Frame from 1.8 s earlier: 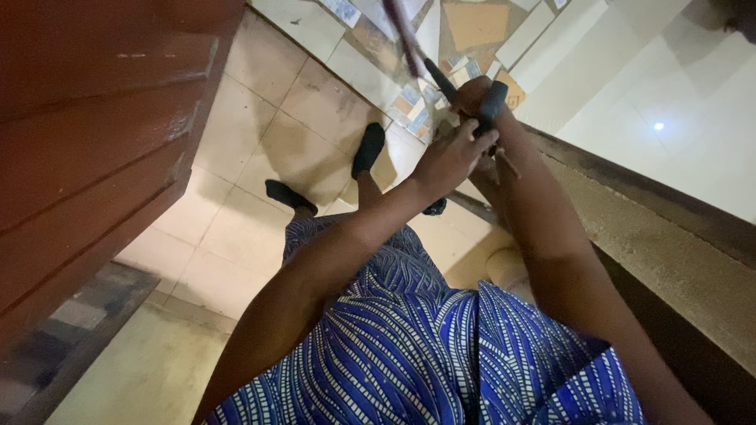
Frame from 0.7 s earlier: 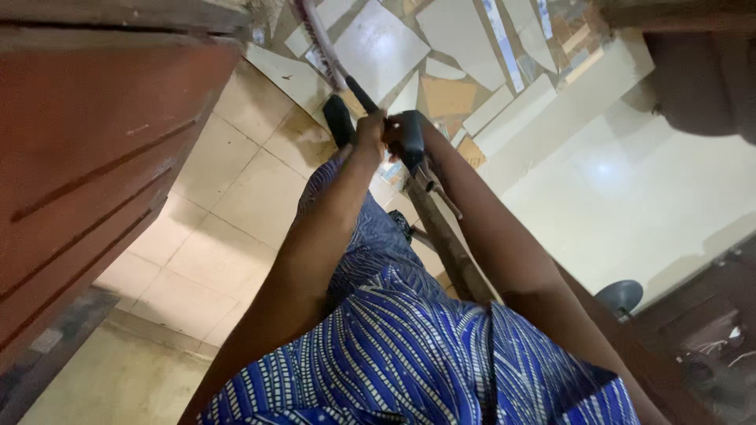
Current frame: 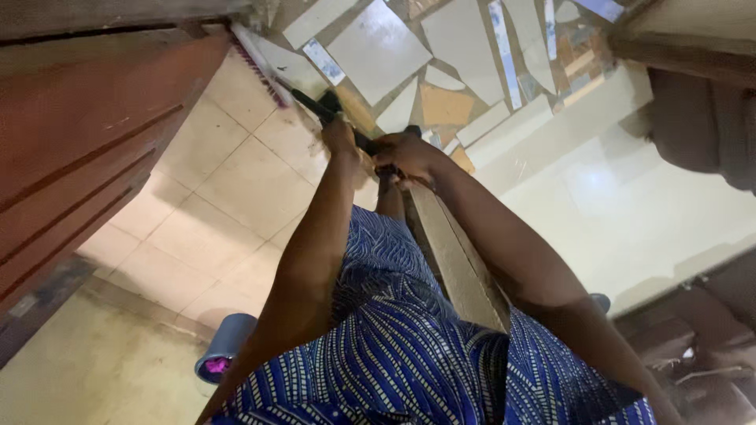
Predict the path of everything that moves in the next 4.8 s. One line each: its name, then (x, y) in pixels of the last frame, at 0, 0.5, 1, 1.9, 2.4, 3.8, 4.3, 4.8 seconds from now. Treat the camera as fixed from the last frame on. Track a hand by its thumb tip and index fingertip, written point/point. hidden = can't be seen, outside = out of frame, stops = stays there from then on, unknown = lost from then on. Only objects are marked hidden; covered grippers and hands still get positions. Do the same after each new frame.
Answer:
purple-bristled broom with black handle: (317, 109) (348, 87) (327, 73) (299, 46) (313, 38) (366, 59) (323, 88) (385, 81)
left hand: (339, 106)/(344, 110) (375, 112)/(375, 117) (355, 100)/(331, 96) (330, 66)/(320, 63) (347, 56)/(334, 55) (399, 95)/(376, 87) (362, 95)/(361, 103) (415, 108)/(405, 103)
right hand: (381, 161)/(374, 152) (392, 155)/(384, 146) (368, 129)/(361, 128) (336, 106)/(331, 97) (355, 92)/(347, 83) (399, 130)/(393, 120) (372, 123)/(364, 115) (410, 145)/(403, 139)

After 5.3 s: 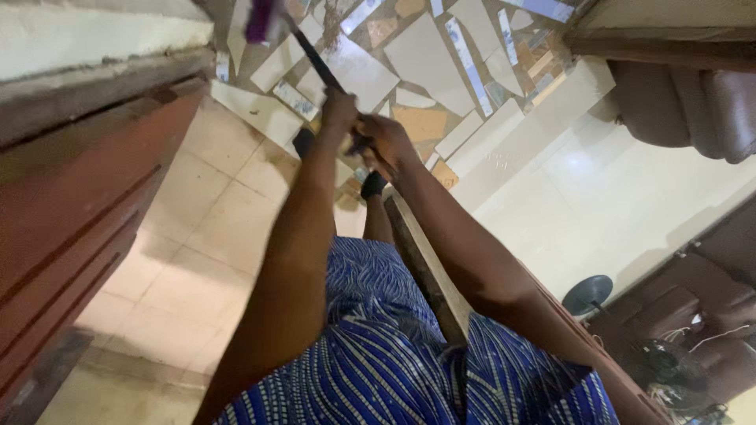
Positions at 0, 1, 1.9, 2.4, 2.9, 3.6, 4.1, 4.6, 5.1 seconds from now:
purple-bristled broom with black handle: (324, 73) (386, 121) (398, 107) (369, 42) (410, 80) (380, 73) (427, 132) (461, 126) (557, 118)
left hand: (354, 91)/(335, 89) (413, 149)/(402, 153) (406, 157)/(401, 133) (389, 121)/(389, 108) (425, 147)/(426, 135) (410, 135)/(407, 119) (468, 213)/(459, 194) (510, 206)/(521, 163) (608, 180)/(669, 166)
right hand: (359, 122)/(348, 117) (428, 183)/(416, 179) (359, 145)/(366, 122) (324, 73)/(333, 62) (392, 107)/(393, 100) (358, 102)/(354, 93) (397, 158)/(394, 149) (432, 125)/(426, 113) (466, 93)/(473, 90)

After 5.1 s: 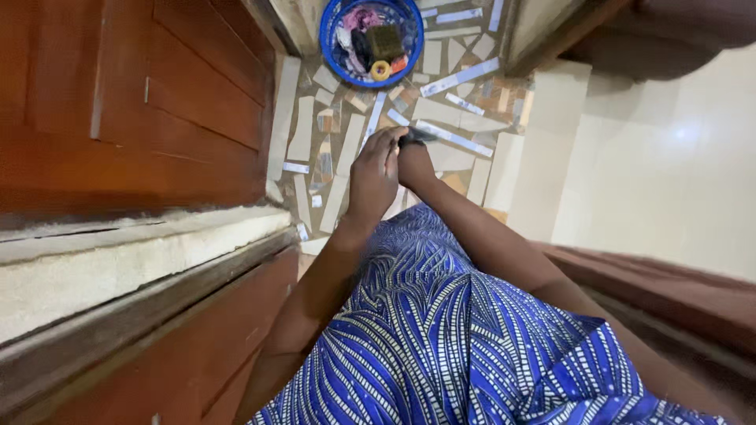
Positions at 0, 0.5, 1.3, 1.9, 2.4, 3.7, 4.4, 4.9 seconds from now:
purple-bristled broom with black handle: (409, 137) (426, 47) outside outside outside outside outside outside
left hand: (393, 149)/(401, 129) (411, 41)/outside outside outside outside outside outside outside
right hand: (387, 156)/(393, 152) (395, 75)/(394, 62) (439, 25)/(436, 14) (408, 1)/outside outside outside outside outside

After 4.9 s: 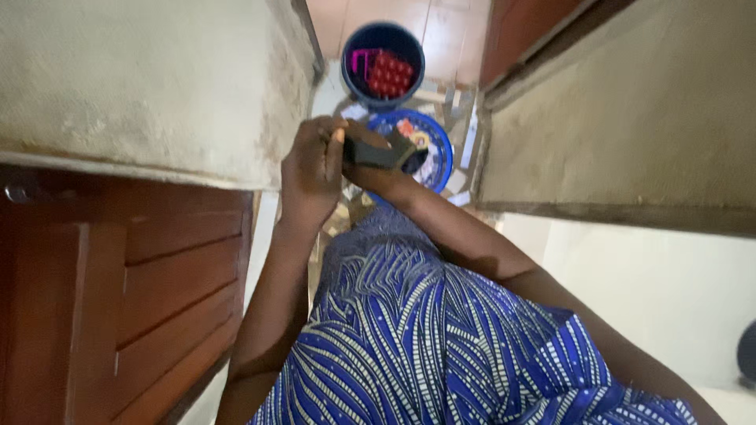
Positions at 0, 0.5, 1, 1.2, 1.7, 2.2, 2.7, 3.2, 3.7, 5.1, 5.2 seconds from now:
purple-bristled broom with black handle: (364, 151) (332, 169) (343, 141) (361, 122) (355, 98) (364, 120) (369, 95) (362, 83) (355, 156) (370, 143) (375, 150)
left hand: (337, 133)/(335, 126) (306, 144)/(308, 136) (311, 119)/(310, 113) (328, 101)/(327, 97) (368, 86)/(361, 83) (395, 118)/(384, 102) (399, 97)/(390, 93) (396, 83)/(377, 77) (395, 156)/(379, 148) (409, 157)/(401, 146) (410, 164)/(402, 155)
right hand: (330, 158)/(328, 137) (301, 166)/(299, 144) (318, 149)/(313, 127) (339, 136)/(337, 118) (375, 107)/(361, 102) (382, 134)/(372, 133) (393, 101)/(385, 99) (387, 89)/(378, 87) (383, 160)/(376, 162) (395, 138)/(389, 137) (396, 145)/(390, 145)

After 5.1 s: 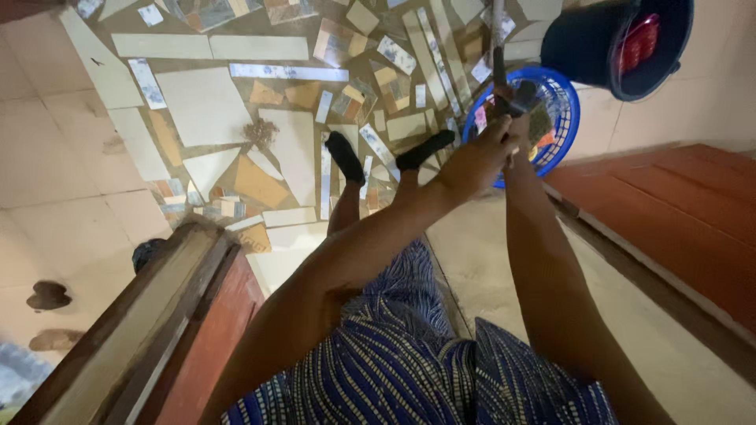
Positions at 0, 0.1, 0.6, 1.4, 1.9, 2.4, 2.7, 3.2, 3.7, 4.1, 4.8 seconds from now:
purple-bristled broom with black handle: (500, 78) (488, 87) (417, 134) (403, 172) (464, 131) (405, 147) (414, 172) (403, 162) (412, 201) (400, 206) (432, 241)
left hand: (503, 152)/(520, 138) (491, 155)/(504, 141) (460, 222)/(468, 206) (427, 237)/(432, 218) (490, 192)/(495, 188) (431, 208)/(433, 194) (443, 246)/(449, 230) (418, 224)/(424, 208) (422, 276)/(431, 258) (406, 269)/(413, 250) (432, 311)/(441, 298)
right hand: (500, 107)/(499, 97) (490, 111)/(487, 101) (426, 170)/(421, 161) (402, 185)/(397, 177) (457, 135)/(454, 125) (394, 157)/(386, 150) (407, 186)/(401, 178) (393, 171)/(385, 166) (409, 206)/(401, 199) (398, 204)/(384, 198) (437, 235)/(428, 225)

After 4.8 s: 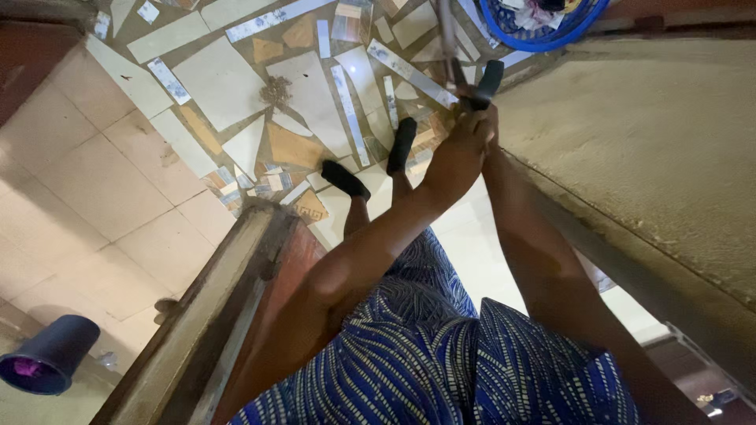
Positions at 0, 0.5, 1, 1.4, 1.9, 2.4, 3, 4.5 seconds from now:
purple-bristled broom with black handle: (462, 83) (370, 131) (470, 119) (379, 141) (355, 134) (312, 142) (316, 80) outside
left hand: (481, 145)/(487, 122) (412, 187)/(413, 164) (470, 176)/(474, 165) (387, 201)/(395, 184) (379, 197)/(384, 172) (342, 191)/(334, 170) (330, 144)/(328, 126) (306, 22)/outside
right hand: (473, 92)/(459, 89) (402, 138)/(391, 137) (474, 130)/(465, 124) (379, 152)/(371, 148) (369, 152)/(364, 146) (330, 157)/(327, 151) (336, 72)/(328, 69) (299, 11)/(297, 21)

